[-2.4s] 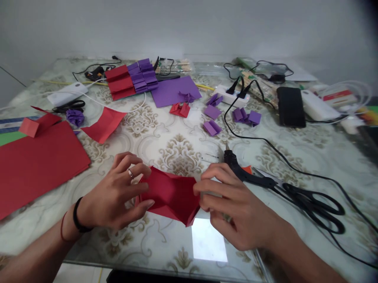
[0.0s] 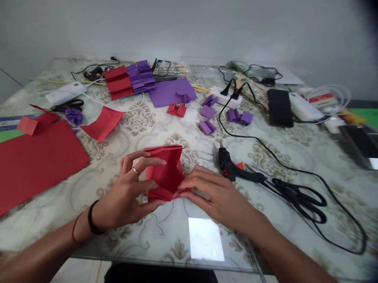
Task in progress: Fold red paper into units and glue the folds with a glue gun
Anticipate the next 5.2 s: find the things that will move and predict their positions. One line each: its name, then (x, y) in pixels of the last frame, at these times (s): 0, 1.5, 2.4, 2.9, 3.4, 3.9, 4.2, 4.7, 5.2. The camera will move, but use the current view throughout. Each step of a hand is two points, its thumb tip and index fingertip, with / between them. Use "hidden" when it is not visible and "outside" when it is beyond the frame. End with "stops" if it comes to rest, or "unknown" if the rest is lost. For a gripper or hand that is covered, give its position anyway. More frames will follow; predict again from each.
red folded paper unit with diagonal creases: (165, 171) (164, 168) (170, 180) (163, 189) (156, 194) (162, 195) (163, 194) (158, 190) (166, 206)
left hand: (163, 196)/(157, 194) (167, 197)/(167, 198) (161, 199)/(159, 204) (155, 180)/(139, 183) (141, 178)/(130, 184) (143, 186)/(130, 193) (143, 189)/(133, 196) (143, 175)/(152, 157) (147, 172)/(151, 176)
right hand: (181, 191)/(179, 192) (168, 197)/(173, 203) (186, 181)/(176, 178) (181, 187)/(175, 194) (178, 196)/(172, 201) (187, 178)/(192, 185) (183, 181)/(178, 170) (181, 177)/(174, 170) (183, 175)/(178, 177)

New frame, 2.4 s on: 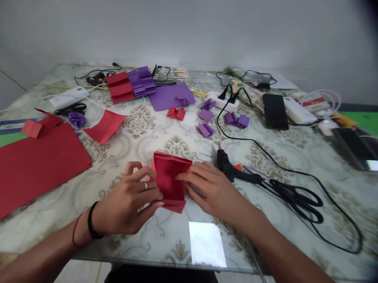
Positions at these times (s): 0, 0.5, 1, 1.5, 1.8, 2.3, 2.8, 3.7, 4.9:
red folded paper unit with diagonal creases: (171, 181) (163, 190) (157, 195) (163, 196) (163, 195) (159, 191) (166, 206) (164, 189) (166, 191)
left hand: (162, 199)/(160, 204) (156, 181)/(140, 184) (142, 179)/(132, 185) (144, 187)/(132, 194) (144, 190)/(134, 197) (145, 177)/(153, 158) (148, 174)/(152, 177) (161, 198)/(161, 179) (165, 200)/(168, 170)
right hand: (185, 182)/(176, 180) (181, 188)/(176, 194) (178, 196)/(172, 202) (186, 179)/(191, 186) (183, 182)/(178, 171) (181, 178)/(174, 171) (183, 176)/(178, 178) (172, 193)/(173, 180) (171, 204)/(167, 178)

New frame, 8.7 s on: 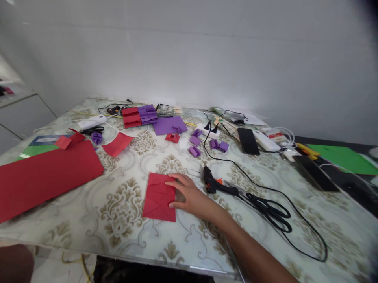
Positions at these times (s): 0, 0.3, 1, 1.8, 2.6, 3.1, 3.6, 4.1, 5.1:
red creased paper strip: (69, 140) (69, 140) (69, 140) (69, 140) (69, 140) (69, 140) (75, 137) (63, 141) (162, 184)
right hand: (169, 206)/(164, 186) (170, 207)/(164, 184) (171, 197)/(166, 177) (174, 188)/(170, 182) (174, 188)/(169, 183) (175, 188)/(169, 183) (174, 187)/(169, 183) (175, 185)/(170, 182) (170, 191)/(171, 184)

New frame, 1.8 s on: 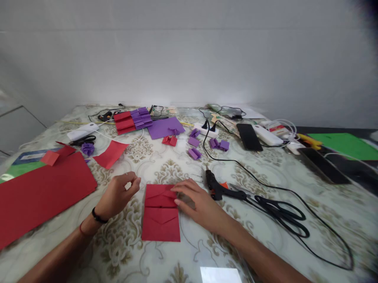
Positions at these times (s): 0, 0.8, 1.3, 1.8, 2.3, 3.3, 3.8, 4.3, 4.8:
red creased paper strip: (58, 154) (58, 154) (58, 154) (62, 151) (49, 156) (162, 197) (177, 199) (177, 185) (173, 195)
left hand: (139, 178)/(132, 190) (141, 176)/(139, 179) (129, 167)/(127, 176) (71, 137)/(66, 134) (50, 153)/(44, 149) (153, 167)/(159, 174) (170, 184)/(175, 189) (170, 185)/(163, 176) (180, 202)/(174, 189)
right hand: (176, 200)/(170, 194) (175, 200)/(169, 195) (176, 200)/(170, 195) (175, 199)/(169, 195) (176, 197)/(170, 194) (171, 207)/(171, 198) (175, 198)/(178, 186) (189, 190)/(185, 179) (177, 198)/(185, 201)

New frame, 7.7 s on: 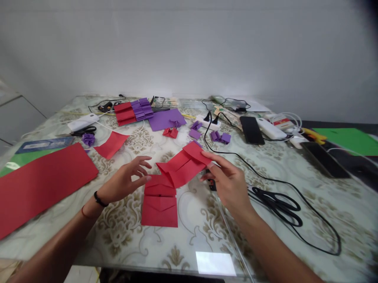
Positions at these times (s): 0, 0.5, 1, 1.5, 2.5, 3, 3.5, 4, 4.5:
red creased paper strip: (184, 165) (172, 161) (161, 181) (160, 186) (162, 190) (161, 190) (162, 185) (166, 186) (167, 183)
left hand: (149, 176)/(151, 160) (152, 182)/(149, 160) (153, 181)/(154, 166) (151, 194)/(158, 184) (151, 202)/(159, 190) (153, 202)/(160, 189) (152, 195)/(163, 173) (153, 190)/(158, 165) (150, 188)/(160, 170)
right hand: (206, 161)/(200, 153) (196, 167)/(190, 156) (176, 189)/(169, 180) (174, 196)/(167, 190) (175, 202)/(171, 193) (174, 202)/(169, 194) (175, 198)/(167, 174) (176, 206)/(171, 168) (187, 193)/(183, 159)

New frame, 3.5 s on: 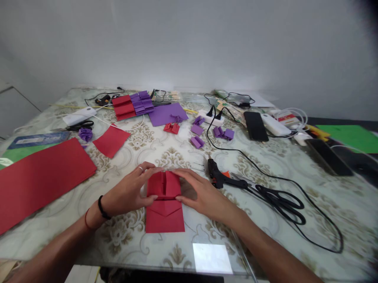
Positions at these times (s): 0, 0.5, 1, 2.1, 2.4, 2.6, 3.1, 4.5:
red creased paper strip: (164, 185) (169, 186) (170, 183) (168, 189) (173, 181) (173, 182) (173, 182) (178, 188)
left hand: (153, 194)/(165, 171) (155, 190)/(160, 164) (152, 189)/(163, 169) (159, 191)/(159, 189) (155, 180)/(158, 173) (157, 180)/(162, 170) (156, 179)/(159, 170) (157, 193)/(163, 184)
right hand: (177, 197)/(170, 173) (179, 206)/(173, 167) (191, 193)/(187, 157) (186, 190)/(184, 190) (193, 188)/(189, 187) (193, 189)/(187, 190) (189, 190)/(186, 182) (197, 203)/(189, 189)

